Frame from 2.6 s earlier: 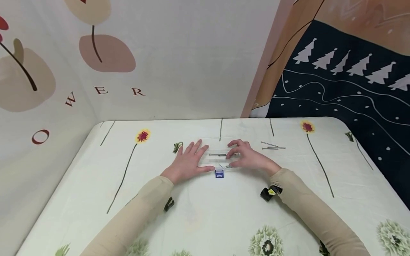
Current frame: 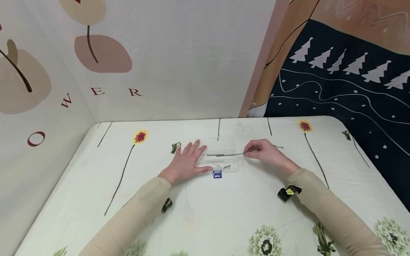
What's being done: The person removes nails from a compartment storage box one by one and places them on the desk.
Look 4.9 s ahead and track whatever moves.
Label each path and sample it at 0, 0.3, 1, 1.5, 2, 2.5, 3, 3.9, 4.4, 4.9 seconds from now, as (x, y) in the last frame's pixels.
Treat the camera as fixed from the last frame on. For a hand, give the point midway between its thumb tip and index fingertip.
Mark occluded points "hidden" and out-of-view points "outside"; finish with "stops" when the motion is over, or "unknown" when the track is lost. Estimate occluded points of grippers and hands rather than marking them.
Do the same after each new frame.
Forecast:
long steel nail: (242, 154) (246, 152) (264, 152) (273, 150) (275, 148) stops
right hand: (240, 154) (244, 152) (263, 152) (270, 150) (273, 148) (274, 146) (276, 143) (262, 145) (248, 144) (238, 141)

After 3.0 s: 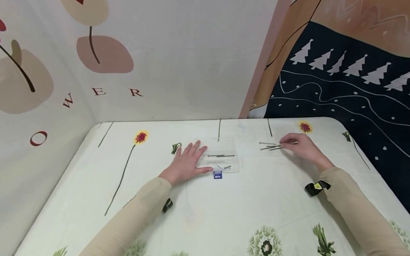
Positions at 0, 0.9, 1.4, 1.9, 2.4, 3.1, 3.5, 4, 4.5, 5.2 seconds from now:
right hand: (276, 144) (262, 146) (248, 145) (238, 142) (225, 147) (212, 159) (209, 161) (209, 162) (210, 163) (210, 159)

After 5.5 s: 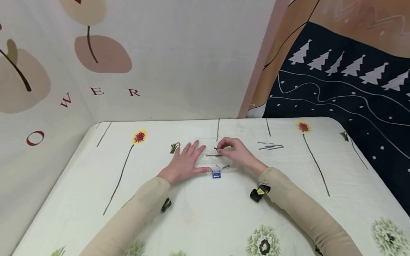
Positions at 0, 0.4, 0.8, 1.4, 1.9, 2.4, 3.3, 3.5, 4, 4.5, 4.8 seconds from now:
long steel nail: (221, 149) (224, 145) (230, 145) (238, 144) (248, 143) (258, 144) (268, 146) (269, 146) (270, 152) stops
right hand: (212, 150) (216, 146) (221, 146) (230, 144) (240, 143) (251, 144) (261, 147) (262, 147) (263, 145) (258, 142) (253, 142)

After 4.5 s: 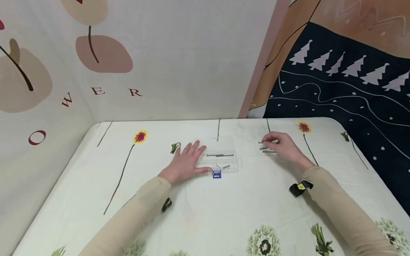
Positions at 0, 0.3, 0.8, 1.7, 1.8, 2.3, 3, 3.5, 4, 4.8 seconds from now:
right hand: (258, 142) (253, 142) (242, 142) (229, 147) (228, 147) (224, 157) (223, 163) (222, 162) (220, 163) (220, 165)

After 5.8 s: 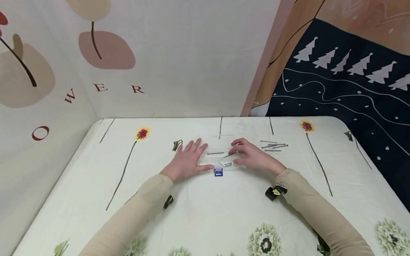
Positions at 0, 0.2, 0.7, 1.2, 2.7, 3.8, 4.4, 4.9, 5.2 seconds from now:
long steel nail: (227, 156) (228, 157) (233, 155) (233, 152) (235, 151) (256, 149) (267, 146) (275, 152) (278, 152)
right hand: (226, 159) (227, 159) (228, 161) (229, 161) (230, 153) (251, 153) (266, 150) (275, 152) (278, 151)

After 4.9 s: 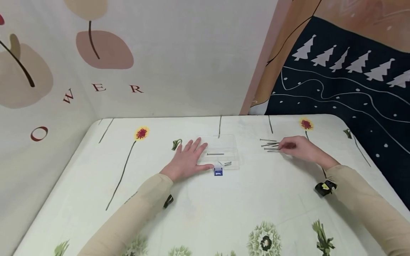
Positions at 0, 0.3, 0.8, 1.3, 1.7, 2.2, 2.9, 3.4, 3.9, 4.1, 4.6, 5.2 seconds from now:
right hand: (275, 150) (278, 150) (279, 147) (281, 145) (278, 142) (261, 143) (238, 143) (221, 146) (212, 153) (210, 155) (208, 160) (209, 162)

